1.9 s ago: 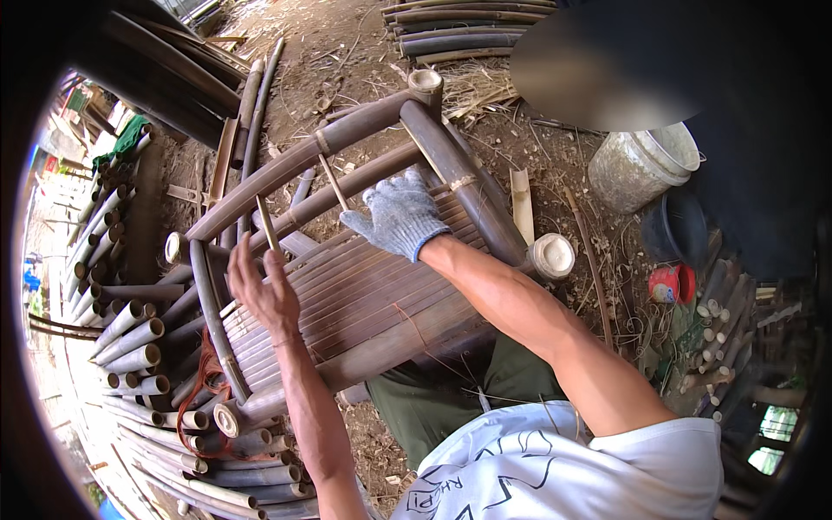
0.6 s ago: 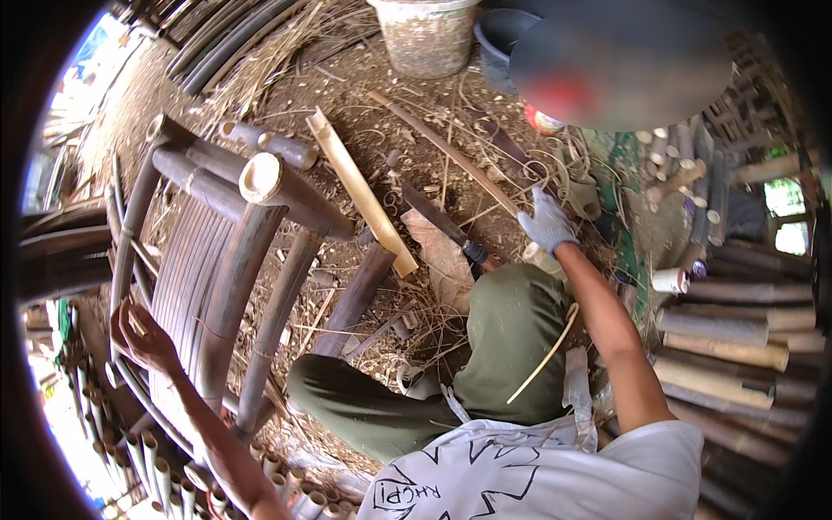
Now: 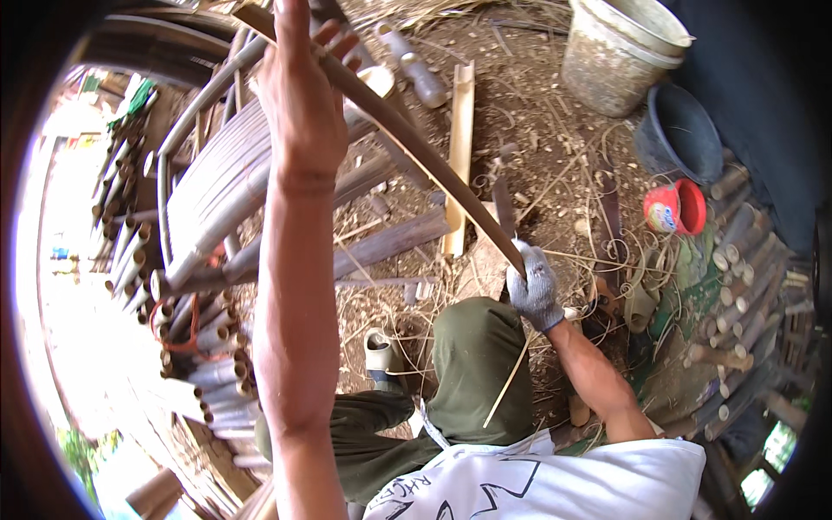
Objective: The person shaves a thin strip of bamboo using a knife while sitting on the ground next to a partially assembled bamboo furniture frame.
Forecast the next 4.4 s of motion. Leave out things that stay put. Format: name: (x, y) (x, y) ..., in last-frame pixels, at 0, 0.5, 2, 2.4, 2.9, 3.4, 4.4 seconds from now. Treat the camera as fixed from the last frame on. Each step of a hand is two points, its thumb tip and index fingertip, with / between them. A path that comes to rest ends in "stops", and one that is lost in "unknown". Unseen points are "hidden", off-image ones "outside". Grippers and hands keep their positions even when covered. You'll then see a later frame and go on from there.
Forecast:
large dark-bladed knife: (503, 214) (510, 254) outside outside (232, 479) (234, 517) (259, 454)
thin bamboo strip: (410, 140) (244, 375) (253, 460) (252, 441) (241, 412) (248, 427) (250, 423)
left hand: (291, 13)/(300, 17) (167, 370)/(164, 345) (253, 448)/(226, 441) (181, 457)/(163, 392) (191, 340)/(203, 347) (171, 337)/(175, 313) (194, 387)/(197, 386)
right hand: (519, 264)/(516, 245) (517, 289)/(532, 256) (310, 495)/(308, 471) (301, 472)/(309, 449) (273, 431)/(277, 410) (309, 463)/(321, 442) (317, 407)/(327, 389)

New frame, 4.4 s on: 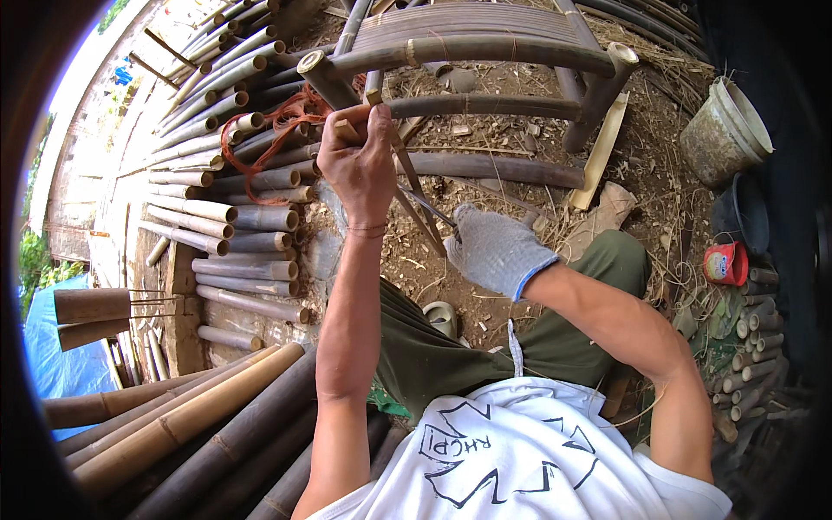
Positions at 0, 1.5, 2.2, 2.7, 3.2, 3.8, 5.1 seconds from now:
large dark-bladed knife: (432, 209) (418, 256) (428, 235) (578, 129) (547, 221) (644, 131) (682, 171)
thin bamboo strip: (397, 195) (426, 254) (419, 256) (454, 290) (560, 159) (549, 260) (560, 220)
thin bamboo strip: (406, 166) (531, 218) stops
left hand: (380, 104)/(375, 109) (390, 283)/(421, 307) (384, 290)/(411, 308) (451, 327)/(475, 323) (538, 261)/(539, 239) (458, 383)/(463, 368) (499, 313)/(506, 313)
right hand: (452, 242)/(470, 232) (478, 317)/(474, 292) (468, 285)/(475, 283) (594, 212)/(598, 186) (569, 257)/(595, 226) (655, 171)/(659, 186) (678, 203)/(671, 212)

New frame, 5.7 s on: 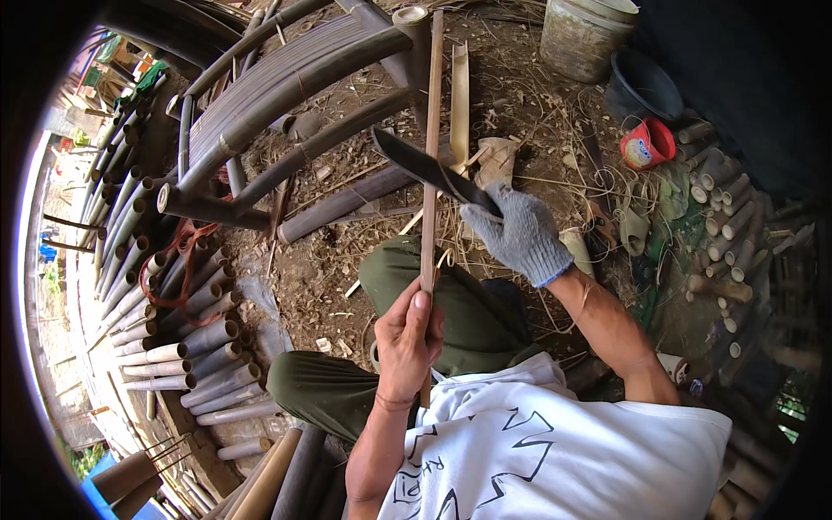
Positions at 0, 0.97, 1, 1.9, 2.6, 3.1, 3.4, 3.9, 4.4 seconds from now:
large dark-bladed knife: (447, 179) (425, 227) (425, 229) (515, 98) (476, 81) (422, 169) (418, 188) (437, 151) (407, 198)
thin bamboo strip: (429, 214) (409, 191) (407, 191) (231, 240) (404, 272) (404, 244) (402, 246) (418, 258) (386, 246)
left hand: (421, 295)/(431, 274) (412, 264)/(409, 245) (413, 257)/(408, 237) (324, 337)/(317, 317) (397, 309)/(406, 288) (406, 324)/(402, 302) (401, 350)/(392, 320) (406, 361)/(402, 334) (378, 298)/(389, 269)
right hand: (468, 209)/(490, 207) (451, 242)/(484, 223) (445, 255)/(478, 234) (506, 119)/(511, 148) (456, 98)/(458, 127) (444, 195)/(477, 188) (452, 213)/(482, 201) (459, 189)/(487, 181) (437, 232)/(473, 215)

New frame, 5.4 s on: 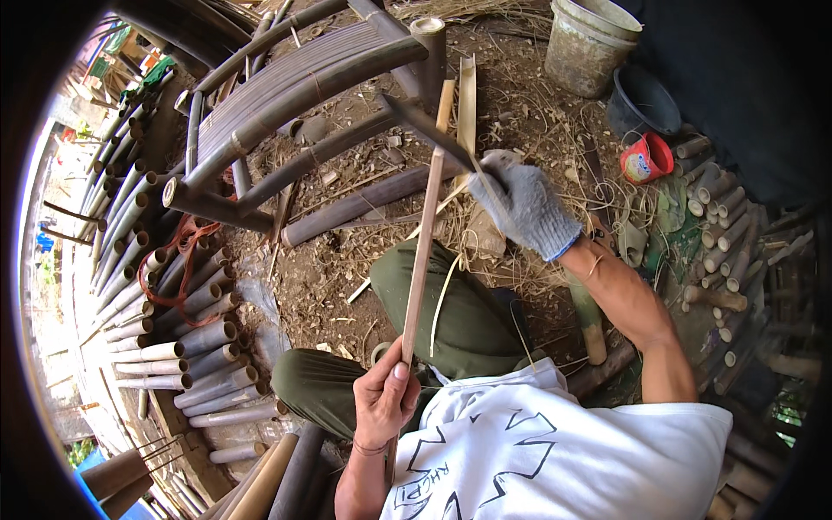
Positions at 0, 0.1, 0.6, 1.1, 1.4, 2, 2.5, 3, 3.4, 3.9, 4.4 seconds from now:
large dark-bladed knife: (445, 142) (426, 173) (393, 281) (436, 172) (482, 94) (464, 138) (557, 129) (528, 207) stops
thin bamboo strip: (419, 273) (418, 271) (402, 254) (423, 282) (405, 274) (441, 283) (248, 297) (278, 91) (277, 62) (271, 60) (279, 56)
left hand: (402, 364)/(405, 329) (401, 364)/(405, 330) (382, 288)/(408, 263) (394, 359)/(420, 328) (383, 347)/(407, 320) (423, 359)/(432, 328) (238, 308)/(258, 273) (264, 85)/(259, 96) (253, 60)/(250, 75) (256, 69)/(256, 78) (253, 80)/(241, 81)
right hand: (462, 189)/(483, 183) (464, 194)/(484, 182) (420, 300)/(444, 256) (464, 205)/(486, 171) (508, 134)/(518, 150) (485, 187)/(510, 179) (547, 150)/(564, 163) (446, 63)/(447, 33) (358, 30)/(355, 25) (342, 12)/(342, 9) (297, 29)/(329, 35)

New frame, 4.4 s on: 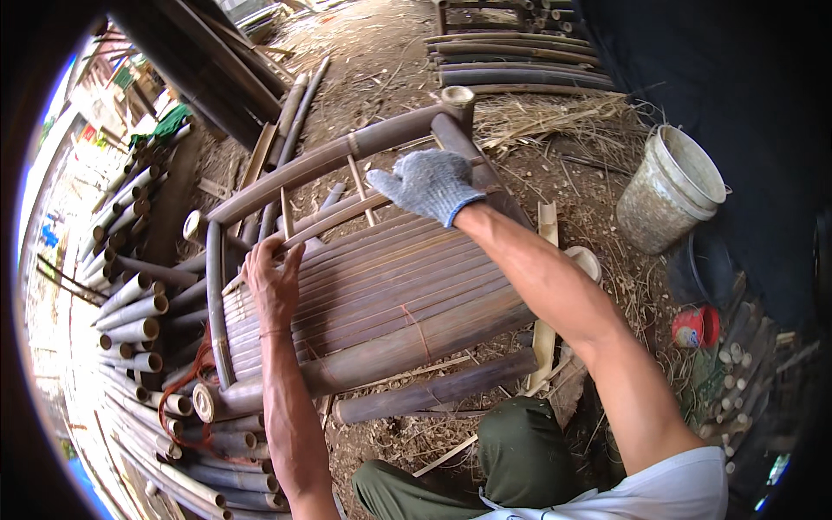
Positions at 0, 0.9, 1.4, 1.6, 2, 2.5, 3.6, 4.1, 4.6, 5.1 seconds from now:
large dark-bladed knife: (589, 400) (589, 400) (589, 400) (589, 400) (588, 399) (579, 411) (542, 417) (552, 404) (556, 402) (660, 375)
thin bamboo strip: (341, 216) (344, 229) (341, 225) (318, 229) hidden hidden hidden hidden hidden hidden
thin bamboo strip: (449, 455) (449, 455) (449, 455) (449, 455) (497, 418) (502, 435) (554, 476) (565, 469) (566, 449) (620, 450)
left hand: (301, 248)/(282, 242) (292, 244)/(252, 213) (309, 235)/(295, 227) (287, 242)/(267, 228) (506, 413)/(501, 401) (497, 426)/(491, 412) (566, 458)/(558, 450) (570, 452)/(563, 446) (575, 433)/(571, 428) (569, 438)/(563, 420)
right hand: (370, 178)/(413, 191) (369, 209)/(400, 202) (371, 223)/(400, 195) (471, 322)/(477, 272) (579, 438)/(596, 419) (578, 442)/(603, 424) (568, 447)/(568, 440) (569, 437)/(568, 438) (568, 427)/(569, 428) (657, 430)/(670, 404)

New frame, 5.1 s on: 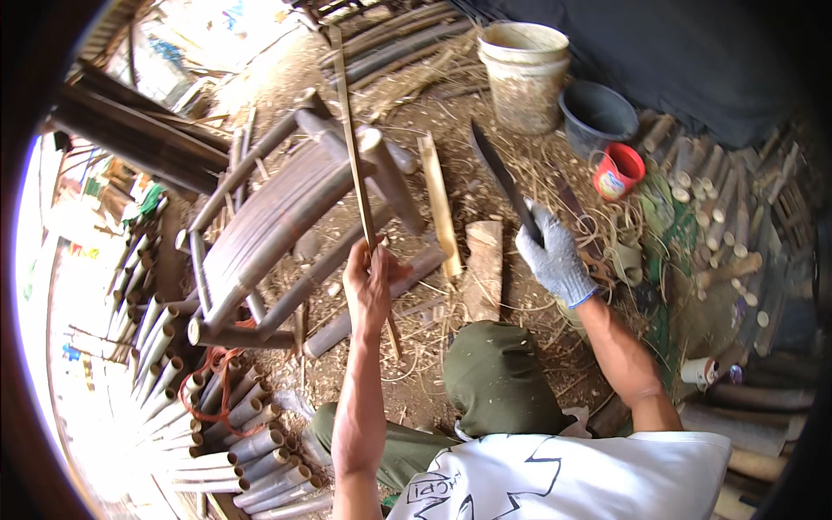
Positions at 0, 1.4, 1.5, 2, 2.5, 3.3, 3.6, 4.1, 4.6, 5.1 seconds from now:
large dark-bladed knife: (511, 191) (431, 105) (419, 112) (349, 327) (411, 151) (363, 278) (424, 147) (356, 333) (424, 128) (322, 294)
thin bamboo strip: (364, 208) (400, 353) (375, 358) (351, 346) (389, 368) (372, 361) (410, 378) (365, 351) (402, 371) (286, 402)
left hand: (382, 246)/(386, 241) (410, 474)/(406, 455) (395, 465)/(397, 443) (358, 387)/(358, 357) (388, 486)/(391, 461) (365, 428)/(377, 395) (385, 495)/(405, 468) (365, 396)/(376, 366) (390, 478)/(404, 456) (314, 375)/(299, 361)
right hand: (520, 232)/(525, 205) (457, 132)/(490, 155) (453, 136)/(489, 157) (378, 349)/(404, 318) (436, 171)/(467, 200) (395, 301)/(419, 273) (453, 170)/(479, 190) (388, 354)/(413, 318) (456, 163)/(477, 181) (317, 339)/(333, 360)

